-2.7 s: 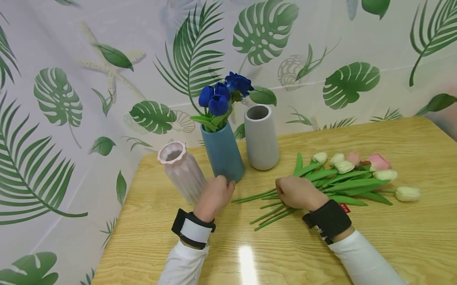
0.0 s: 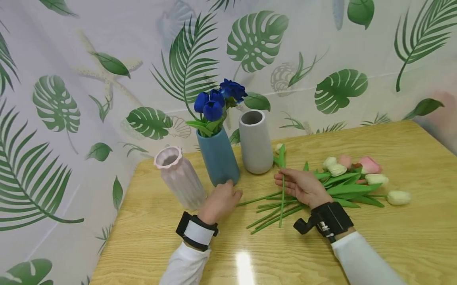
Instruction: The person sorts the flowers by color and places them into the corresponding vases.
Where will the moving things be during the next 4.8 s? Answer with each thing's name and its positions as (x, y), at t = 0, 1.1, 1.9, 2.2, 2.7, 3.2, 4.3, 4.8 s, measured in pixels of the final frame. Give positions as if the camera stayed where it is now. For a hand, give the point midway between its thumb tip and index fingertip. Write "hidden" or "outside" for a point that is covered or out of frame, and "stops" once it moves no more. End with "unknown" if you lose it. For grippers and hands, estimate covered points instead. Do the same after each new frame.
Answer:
white tulip: (283, 176) (328, 141) (290, 164) (282, 144) (282, 129) (270, 111) (265, 115) (265, 115)
left hand: (244, 184) (257, 158) (256, 155) (256, 155) (256, 155) (256, 155) (255, 155) (255, 160)
right hand: (281, 167) (290, 154) (271, 133) (262, 119) (262, 117) (262, 117) (272, 152) (279, 175)

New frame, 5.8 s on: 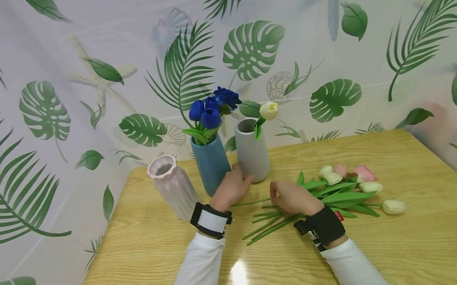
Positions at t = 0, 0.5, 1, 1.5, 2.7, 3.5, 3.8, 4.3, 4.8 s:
white tulip: (303, 189) (302, 177) (291, 177) (291, 174) (284, 208) (261, 134) (245, 117) (254, 110) (254, 110)
right hand: (275, 195) (273, 178) (287, 175) (284, 170) (266, 168) (255, 125) (258, 121) (265, 131) (266, 135)

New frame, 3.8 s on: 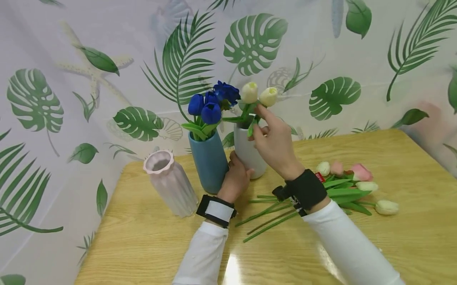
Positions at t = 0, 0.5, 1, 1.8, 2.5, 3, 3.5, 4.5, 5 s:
white tulip: (245, 113) (254, 107) stops
white tulip: (341, 201) (341, 201) (341, 201) (341, 201) (336, 201) (336, 199) (338, 202) (332, 188) (332, 184)
white tulip: (333, 191) (333, 191) (333, 191) (333, 191) (333, 191) (327, 193) (331, 197) (336, 234) (336, 234)
right hand: (258, 117) (265, 128) (266, 132) (274, 167) (285, 196) (283, 193) (283, 188) (303, 168) (313, 168)

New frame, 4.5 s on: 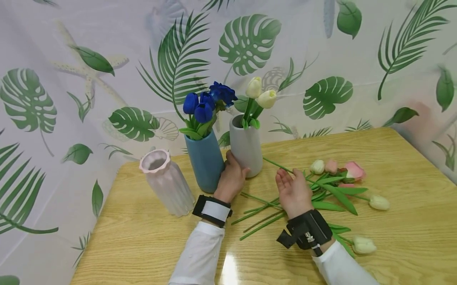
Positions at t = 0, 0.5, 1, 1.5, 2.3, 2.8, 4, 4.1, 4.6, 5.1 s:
white tulip: (326, 184) (326, 181) (324, 177) (335, 172) (291, 185) (242, 101) (233, 109) stops
white tulip: (330, 229) (330, 229) (330, 229) (330, 229) (330, 229) (330, 229) (330, 229) (330, 229) (330, 229) (308, 219)
right hand: (298, 167) (308, 166) (310, 165) (303, 156) (270, 150) (247, 125) (254, 141) (256, 145) (262, 172) (270, 202)

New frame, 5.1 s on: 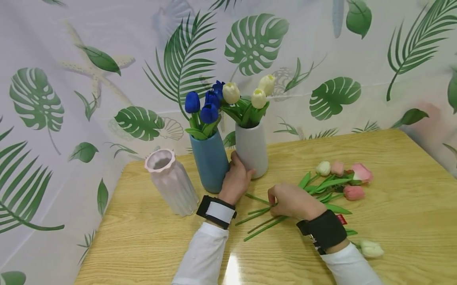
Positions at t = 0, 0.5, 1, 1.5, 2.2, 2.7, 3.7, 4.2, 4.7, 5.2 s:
white tulip: (314, 222) (315, 215) (325, 203) (323, 181) (326, 194) (330, 179) (260, 146) (268, 200) (266, 214) (295, 179)
right hand: (275, 204) (279, 195) (278, 185) (285, 172) (293, 174) (280, 170) (272, 169) (276, 168) (271, 167) (275, 147)

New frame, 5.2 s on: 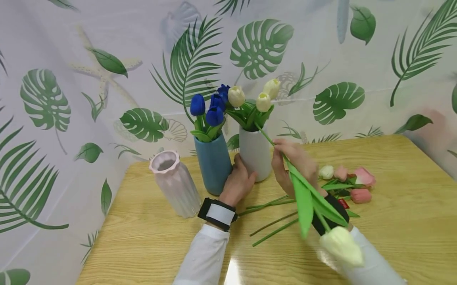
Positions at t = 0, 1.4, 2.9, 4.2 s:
white tulip: (300, 182) (261, 116) stops
white tulip: (319, 178) (319, 178) (302, 189) (301, 178)
right hand: (279, 150) (277, 154) (287, 191) (297, 175)

